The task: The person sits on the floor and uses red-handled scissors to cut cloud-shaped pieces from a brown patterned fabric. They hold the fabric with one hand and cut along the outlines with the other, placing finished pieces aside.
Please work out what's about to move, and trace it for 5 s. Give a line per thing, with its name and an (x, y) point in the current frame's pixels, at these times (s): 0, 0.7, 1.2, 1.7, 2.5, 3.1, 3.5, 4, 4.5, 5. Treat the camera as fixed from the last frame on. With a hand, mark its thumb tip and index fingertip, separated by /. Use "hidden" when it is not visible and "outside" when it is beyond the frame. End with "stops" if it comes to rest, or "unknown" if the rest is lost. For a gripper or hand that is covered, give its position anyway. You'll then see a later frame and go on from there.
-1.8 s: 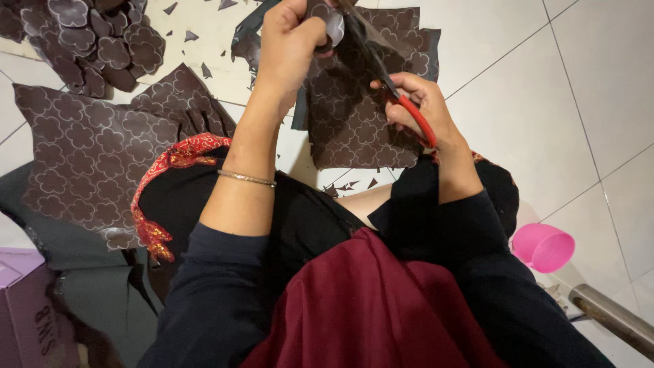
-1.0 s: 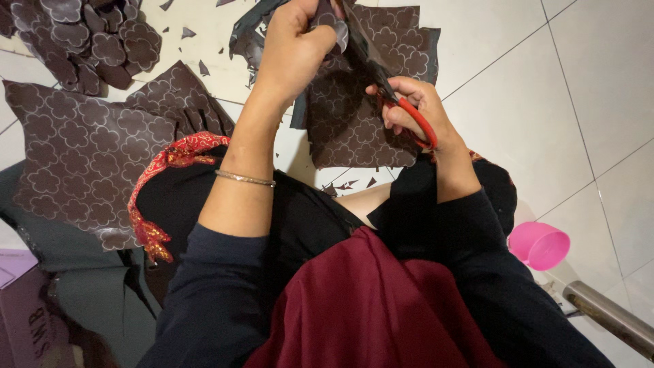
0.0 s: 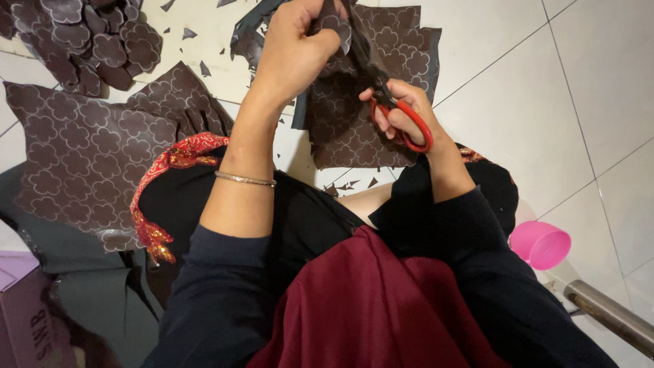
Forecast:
red-handled scissors: (382, 92) (381, 92) (385, 91) (386, 90) (396, 81) (396, 75) (398, 74) (399, 74) (404, 77) (416, 63)
brown flower-patterned fabric sheet: (349, 43) (353, 41) (356, 39) (355, 34) (366, 21) (365, 13) (366, 11) (367, 12) (372, 12) outside
left hand: (328, 37)/(340, 28) (335, 30)/(343, 19) (340, 28)/(348, 20) (343, 24)/(347, 17) (352, 13)/(358, 2) (351, 7)/outside (355, 5)/outside (355, 13)/outside (357, 12)/outside outside
right hand: (390, 113)/(364, 96) (389, 111)/(361, 96) (385, 109)/(368, 104) (404, 111)/(364, 103) (400, 97)/(375, 97) (428, 87)/(371, 95) (430, 89)/(371, 90) (424, 92)/(370, 84) (429, 97)/(378, 98) (439, 90)/(381, 60)

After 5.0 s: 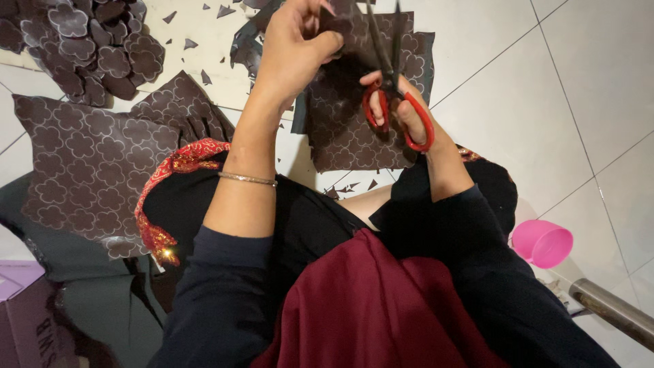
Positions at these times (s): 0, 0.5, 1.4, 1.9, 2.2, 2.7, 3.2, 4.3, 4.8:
red-handled scissors: (390, 84) (433, 88) (435, 91) (435, 93) (434, 93) (436, 97) stops
brown flower-patterned fabric sheet: (353, 36) (384, 39) (403, 38) (402, 40) (403, 41) (406, 46) (406, 46) (400, 39) (402, 41)
left hand: (339, 34)/(335, 16) (380, 24)/(380, 3) (420, 57)/(406, 13) (419, 60)/(407, 19) (422, 63)/(408, 20) (423, 68)/(408, 24) (422, 67)/(406, 22) (410, 55)/(390, 1) (411, 56)/(394, 1)
right hand: (407, 106)/(364, 81) (428, 117)/(410, 59) (443, 112)/(410, 82) (447, 112)/(409, 86) (446, 114)/(410, 89) (449, 116)/(412, 91) (451, 116)/(414, 95) (452, 113)/(415, 96) (453, 118)/(415, 100)

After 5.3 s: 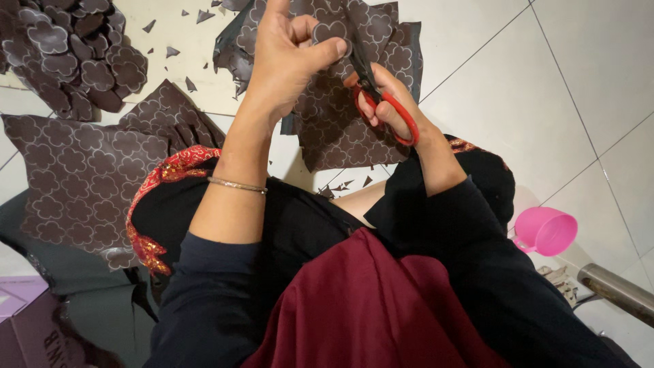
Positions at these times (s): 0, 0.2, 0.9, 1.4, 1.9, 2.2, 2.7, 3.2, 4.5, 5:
red-handled scissors: (370, 86) (369, 86) (373, 90) (366, 88) (371, 86) (375, 89) (378, 89) (370, 94) (370, 102) (367, 95)
brown flower-patterned fabric sheet: (327, 26) (327, 26) (327, 28) (327, 28) (331, 29) (333, 31) (331, 36) (331, 43) (334, 56) (331, 46)
left hand: (340, 46)/outside (342, 47)/outside (338, 51)/outside (340, 53)/outside (347, 50)/outside (345, 54)/outside (339, 55)/(322, 1) (336, 54)/(314, 5) (334, 59)/(314, 21) (334, 50)/(317, 28)
right hand: (384, 107)/(348, 82) (388, 107)/(350, 85) (388, 111)/(354, 92) (386, 109)/(346, 89) (386, 106)/(355, 90) (389, 111)/(359, 95) (391, 109)/(365, 96) (382, 117)/(354, 97) (378, 120)/(356, 105) (378, 115)/(353, 95)

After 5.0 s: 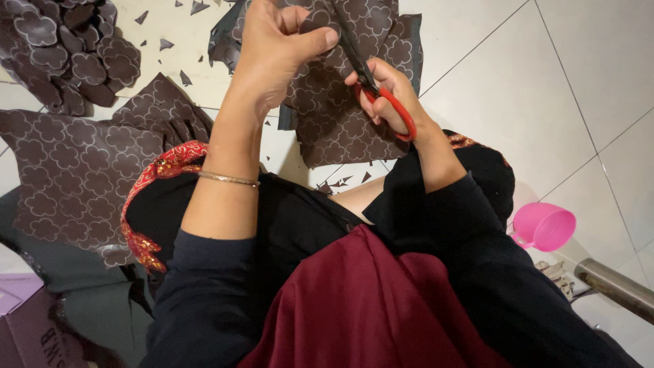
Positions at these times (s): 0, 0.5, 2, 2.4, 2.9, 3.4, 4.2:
red-handled scissors: (368, 82) (371, 88) (359, 85) (360, 86) (356, 88) (363, 81) (366, 80)
left hand: (332, 32)/(314, 7) (330, 46)/outside (337, 28)/outside (329, 28)/outside (324, 26)/outside (334, 26)/outside (344, 30)/outside
right hand: (379, 103)/(353, 82) (383, 111)/(356, 90) (364, 101)/(343, 83) (364, 105)/(345, 88) (354, 104)/(342, 90) (370, 100)/(343, 60) (381, 98)/(356, 58)

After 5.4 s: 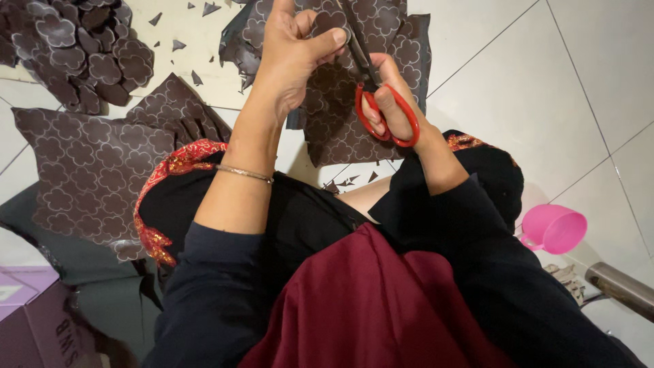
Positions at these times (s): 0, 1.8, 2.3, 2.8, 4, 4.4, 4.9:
red-handled scissors: (371, 80) (403, 71) (407, 72) (400, 73) (349, 238) (339, 214) (394, 354)
brown flower-patterned fabric sheet: (345, 29) (319, 44) (316, 55) (316, 55) (357, 148) (345, 145) (373, 256)
left hand: (343, 34)/outside (288, 59)/(231, 7) unknown
right hand: (382, 94)/(357, 64) (383, 73)/(407, 61) (387, 73)/(410, 60) (378, 71)/(400, 64) (337, 227)/(347, 209) (330, 205)/(328, 192) (407, 352)/(405, 359)

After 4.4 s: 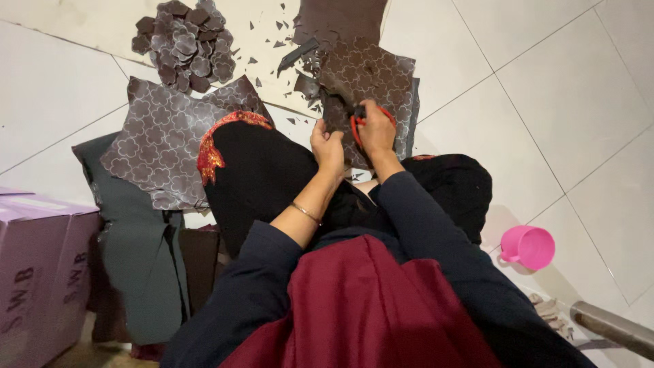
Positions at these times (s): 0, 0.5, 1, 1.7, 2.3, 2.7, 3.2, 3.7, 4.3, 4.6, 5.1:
red-handled scissors: (360, 112) (397, 186) (486, 242) (505, 264) (500, 239) (621, 284) (422, 282) (402, 287) (396, 284) stops
brown flower-patterned fabric sheet: (365, 84) (383, 131) (377, 159) (425, 195) (390, 164) (387, 154) (346, 179) (339, 192) (334, 200) (327, 199) (317, 203)
left hand: (342, 121)/(320, 106) (327, 136)/(377, 132) (375, 235)/(389, 226) (396, 271)/(414, 260) (383, 233)/(394, 216) (390, 232)/(398, 214) (378, 250)/(384, 237) (370, 255)/(374, 246) (372, 257)/(373, 246) (371, 255)/(377, 251) (375, 260)/(385, 253)
right hand: (355, 107)/(356, 89) (405, 199)/(405, 175) (450, 254)/(479, 234) (477, 270)/(509, 255) (480, 250)/(501, 234) (607, 288)/(597, 264) (404, 304)/(410, 271) (393, 316)/(390, 270) (390, 314)/(381, 270) (383, 313)/(379, 271) (387, 314)/(380, 277)

